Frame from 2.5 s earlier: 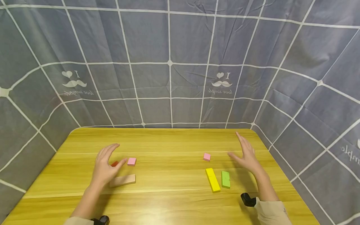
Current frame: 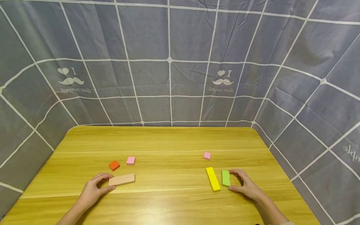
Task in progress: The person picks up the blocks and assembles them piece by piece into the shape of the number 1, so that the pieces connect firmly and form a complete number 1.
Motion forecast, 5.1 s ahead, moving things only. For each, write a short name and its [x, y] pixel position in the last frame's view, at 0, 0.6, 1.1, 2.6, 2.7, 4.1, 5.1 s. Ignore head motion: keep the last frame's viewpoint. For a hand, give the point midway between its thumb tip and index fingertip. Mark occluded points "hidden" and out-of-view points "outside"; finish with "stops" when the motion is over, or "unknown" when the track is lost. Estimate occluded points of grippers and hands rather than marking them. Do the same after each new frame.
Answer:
long natural wood block: [122, 180] [124, 179] [142, 177] [177, 191] stops
green rectangular block: [226, 178] [226, 178] [226, 178] [226, 178] [226, 178] [226, 177] [214, 168]
left hand: [112, 183] [114, 182] [132, 181] [168, 194] stops
right hand: [227, 180] [227, 179] [227, 179] [227, 180] [227, 180] [227, 179] [216, 170]

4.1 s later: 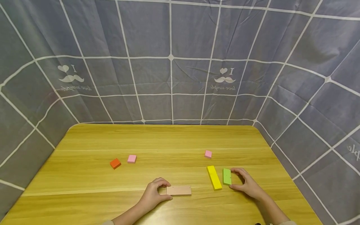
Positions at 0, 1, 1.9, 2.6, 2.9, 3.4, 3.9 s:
green rectangular block: [227, 176] [216, 167] [186, 169] [181, 175] stops
right hand: [228, 178] [218, 168] [188, 171] [182, 176] stops

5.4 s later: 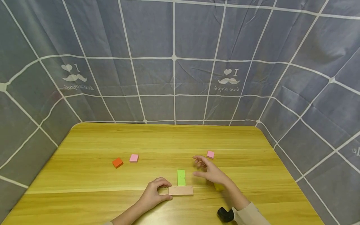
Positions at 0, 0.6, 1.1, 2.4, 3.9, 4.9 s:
long yellow block: [218, 186] [218, 186] [218, 186] [218, 178] [211, 171] [190, 156]
right hand: [191, 166] [211, 166] [218, 171] [216, 178] [210, 173] [189, 156]

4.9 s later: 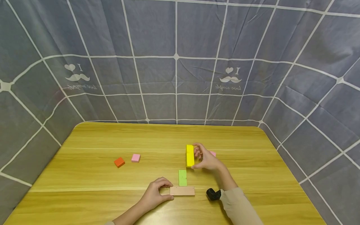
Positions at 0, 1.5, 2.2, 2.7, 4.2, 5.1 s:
long yellow block: [190, 156] [183, 158] stops
right hand: [191, 156] [182, 158] [182, 157] [182, 157] [199, 146] [212, 155]

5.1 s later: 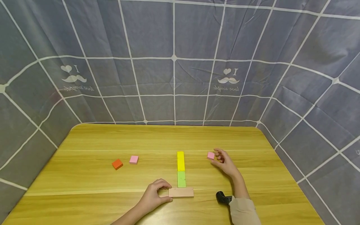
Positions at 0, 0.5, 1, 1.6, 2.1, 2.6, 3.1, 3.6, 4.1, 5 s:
small pink square block: [211, 156] [211, 156] [211, 155] [211, 155] [206, 152] [198, 147] [191, 145] [185, 146] [183, 146] [181, 147]
right hand: [211, 156] [211, 157] [211, 156] [211, 156] [206, 153] [197, 148] [190, 146] [184, 146] [182, 146] [181, 147]

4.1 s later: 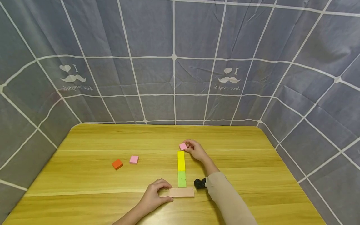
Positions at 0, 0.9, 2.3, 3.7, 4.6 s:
left hand: [171, 195] [171, 195] [166, 183] [120, 162] [112, 164]

